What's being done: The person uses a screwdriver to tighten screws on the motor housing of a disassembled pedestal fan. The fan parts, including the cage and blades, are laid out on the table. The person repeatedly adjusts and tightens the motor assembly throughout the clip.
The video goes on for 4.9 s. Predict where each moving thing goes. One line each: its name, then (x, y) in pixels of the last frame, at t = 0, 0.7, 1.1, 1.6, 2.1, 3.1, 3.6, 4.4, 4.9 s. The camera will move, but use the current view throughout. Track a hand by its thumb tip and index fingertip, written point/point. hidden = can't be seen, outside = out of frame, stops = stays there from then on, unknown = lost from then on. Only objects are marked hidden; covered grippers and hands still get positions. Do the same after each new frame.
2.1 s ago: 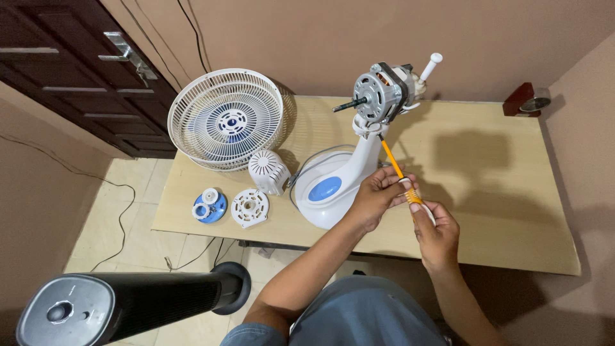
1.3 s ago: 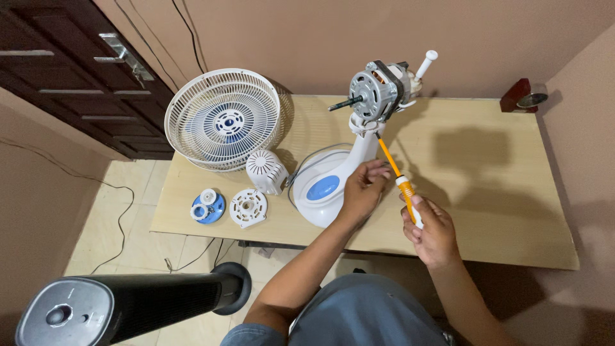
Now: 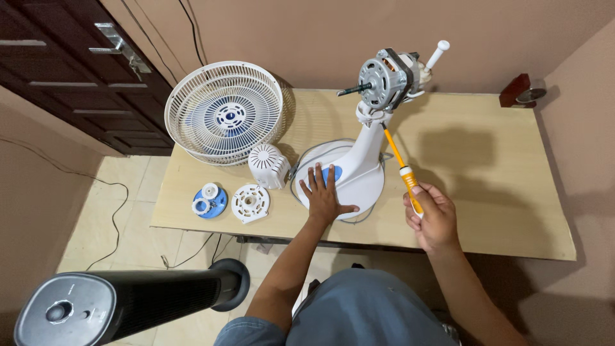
right hand: (417, 190)/(410, 185) (446, 188)/(411, 176) (423, 184)/(402, 184) (407, 192)/(408, 180) (435, 180)/(402, 174) (416, 193)/(411, 176) (462, 180)/(407, 181) (406, 199)/(412, 186) (444, 182)/(417, 179)

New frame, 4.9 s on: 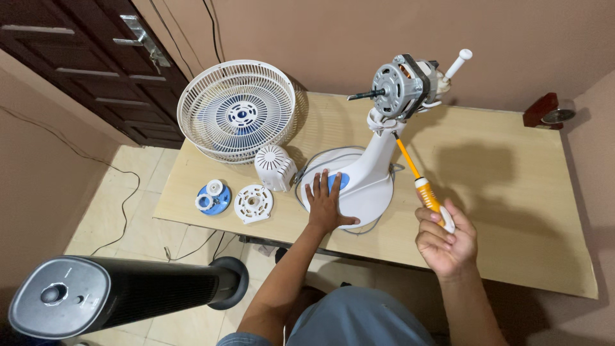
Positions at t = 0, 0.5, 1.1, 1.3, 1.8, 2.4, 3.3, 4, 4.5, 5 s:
right hand: (450, 200)/(422, 194) (416, 211)/(424, 190) (465, 210)/(421, 190) (456, 207)/(418, 186) (433, 205)/(410, 204) (450, 205)/(431, 201) (409, 212)/(425, 190) (443, 197)/(408, 191) (418, 207)/(421, 189) (453, 205)/(426, 193)

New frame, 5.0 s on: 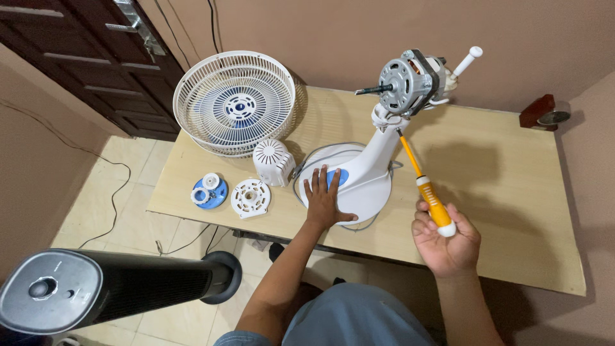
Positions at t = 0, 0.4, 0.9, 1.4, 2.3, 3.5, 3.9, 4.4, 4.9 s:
left hand: (355, 221)/(335, 170) (371, 192)/(344, 159) (403, 144)/(403, 147) (402, 145)/(405, 144) (399, 145)/(404, 142) (387, 120)/(376, 99) stops
right hand: (453, 204)/(425, 190) (449, 202)/(417, 205) (425, 203)/(413, 206) (447, 206)/(412, 206) (411, 206)/(410, 202) (409, 207)/(416, 195) (466, 197)/(428, 188) (412, 211)/(424, 187) (451, 195)/(414, 193)

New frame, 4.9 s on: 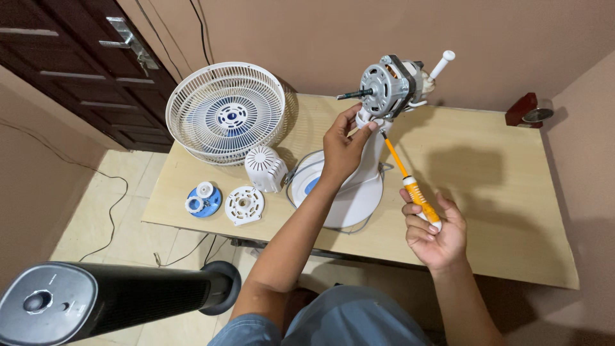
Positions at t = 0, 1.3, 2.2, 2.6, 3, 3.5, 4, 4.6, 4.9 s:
left hand: (374, 126)/(362, 106) (370, 110)/(370, 111) (369, 101)/(363, 92) (366, 100)/(358, 91) (365, 99)/(361, 91) (355, 100)/(354, 91) (365, 100)/(362, 90) (365, 103)/(361, 89) (368, 128)/(345, 113)
right hand: (441, 195)/(405, 195) (422, 200)/(401, 195) (421, 203)/(401, 197) (419, 202)/(401, 197) (420, 202)/(402, 197) (421, 201)/(401, 196) (420, 202)/(402, 197) (418, 204)/(405, 199) (406, 207)/(417, 188)

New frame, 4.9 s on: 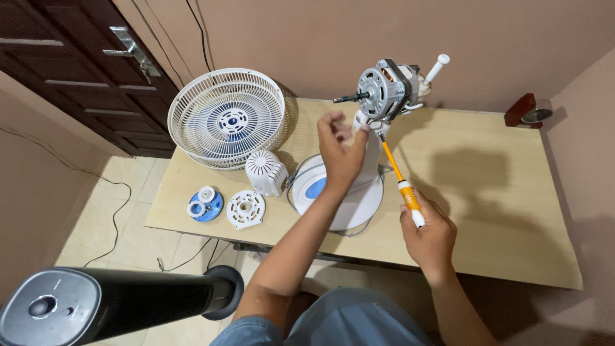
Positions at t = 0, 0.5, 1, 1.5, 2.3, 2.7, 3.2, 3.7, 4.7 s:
left hand: (365, 130)/(342, 116) (408, 174)/(404, 178) (403, 174)/(405, 176) (406, 180)/(404, 176) (409, 184)/(407, 175) stops
right hand: (404, 208)/(414, 189) (425, 208)/(416, 196) (409, 210)/(421, 195) (435, 208)/(403, 213) (409, 212)/(420, 199) (433, 204)/(407, 214) (410, 212)/(419, 210) (415, 207)/(411, 207) (419, 204)/(401, 211)

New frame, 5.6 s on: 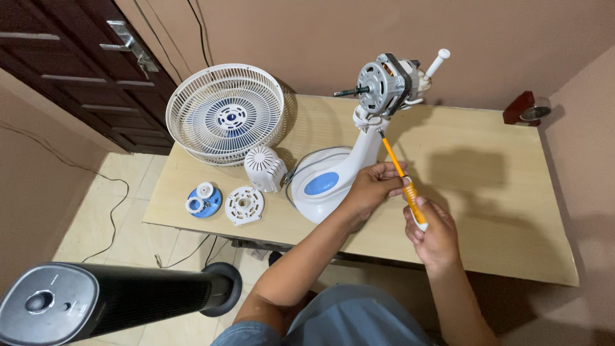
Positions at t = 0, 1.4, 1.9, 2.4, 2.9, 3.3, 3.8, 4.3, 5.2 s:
left hand: (406, 181)/(407, 166) (406, 177)/(407, 165) (401, 175)/(402, 162) (367, 97)/(363, 77) (360, 95)/(354, 83) (361, 101)/(356, 77) (362, 93)/(354, 85) (359, 95)/(360, 83) (361, 91)/(353, 85)
right hand: (422, 200)/(407, 199) (405, 205)/(421, 193) (423, 201)/(407, 201) (413, 203)/(410, 199) stops

